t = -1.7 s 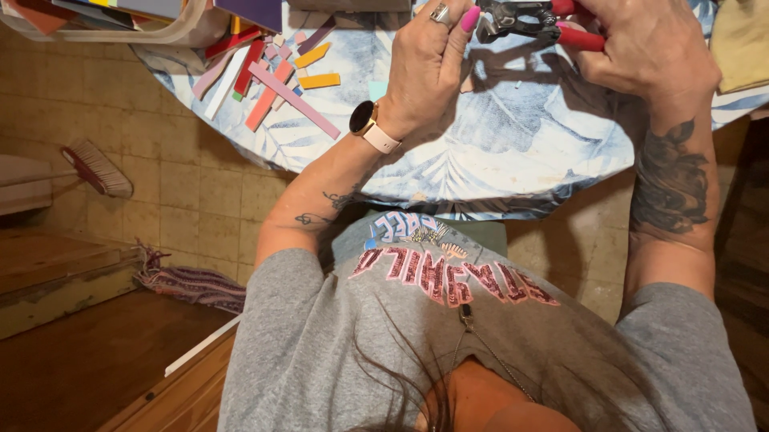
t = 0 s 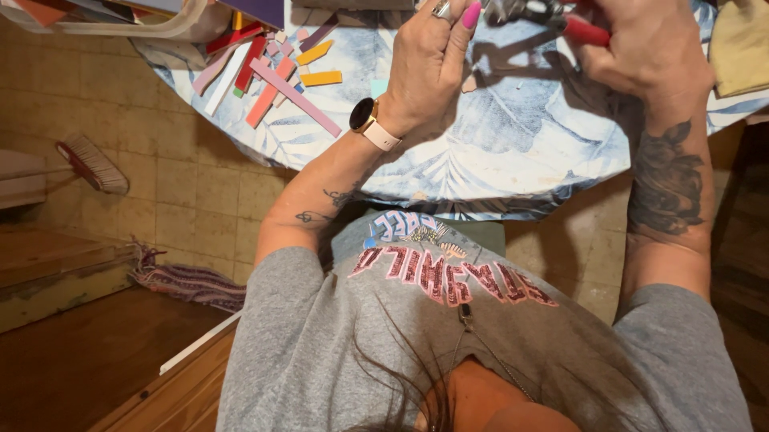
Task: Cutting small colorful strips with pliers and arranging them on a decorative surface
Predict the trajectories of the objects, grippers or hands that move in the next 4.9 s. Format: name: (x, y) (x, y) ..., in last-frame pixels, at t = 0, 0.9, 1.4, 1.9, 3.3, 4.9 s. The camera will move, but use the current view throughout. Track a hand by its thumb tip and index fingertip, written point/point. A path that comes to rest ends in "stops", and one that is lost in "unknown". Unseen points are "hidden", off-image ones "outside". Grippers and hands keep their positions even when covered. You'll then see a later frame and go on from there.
red-handled tile nippers: (550, 16) (583, 28) (575, 33) (570, 23) (548, 33) (545, 29)
small pinkish-lilac tile piece: hidden (521, 35) (513, 24) hidden (486, 24) hidden
left hand: (469, 10)/(459, 42) (515, 35)/(519, 67) (513, 28)/(491, 68) (486, 15)/(452, 50) (473, 28)/(473, 42) (471, 24)/(482, 18)
right hand: (587, 34)/outside (517, 47)/(529, 23) (521, 42)/(532, 34) (591, 54)/(569, 16) (583, 61)/(573, 1) (580, 55)/(568, 10)

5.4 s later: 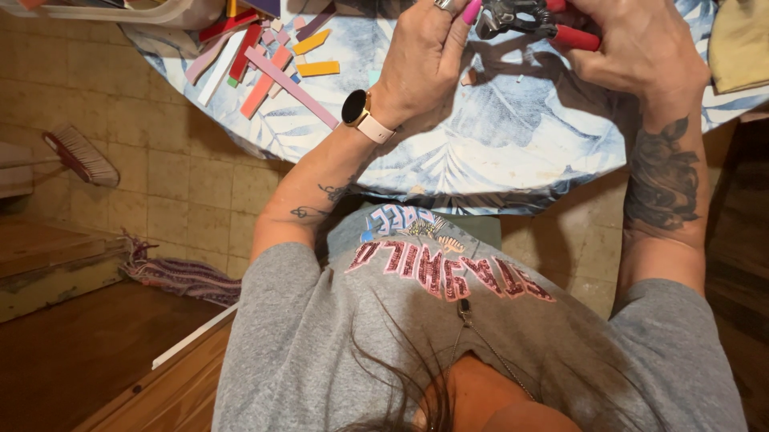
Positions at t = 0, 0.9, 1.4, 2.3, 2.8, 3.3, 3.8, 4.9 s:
left hand: (468, 11)/(478, 6) (468, 12)/(478, 10) (472, 12)/(482, 8) (470, 14)/(470, 24) (472, 12)/(482, 11) (470, 14)/(478, 14) (468, 16)/(482, 3) (469, 18)/(483, 11)

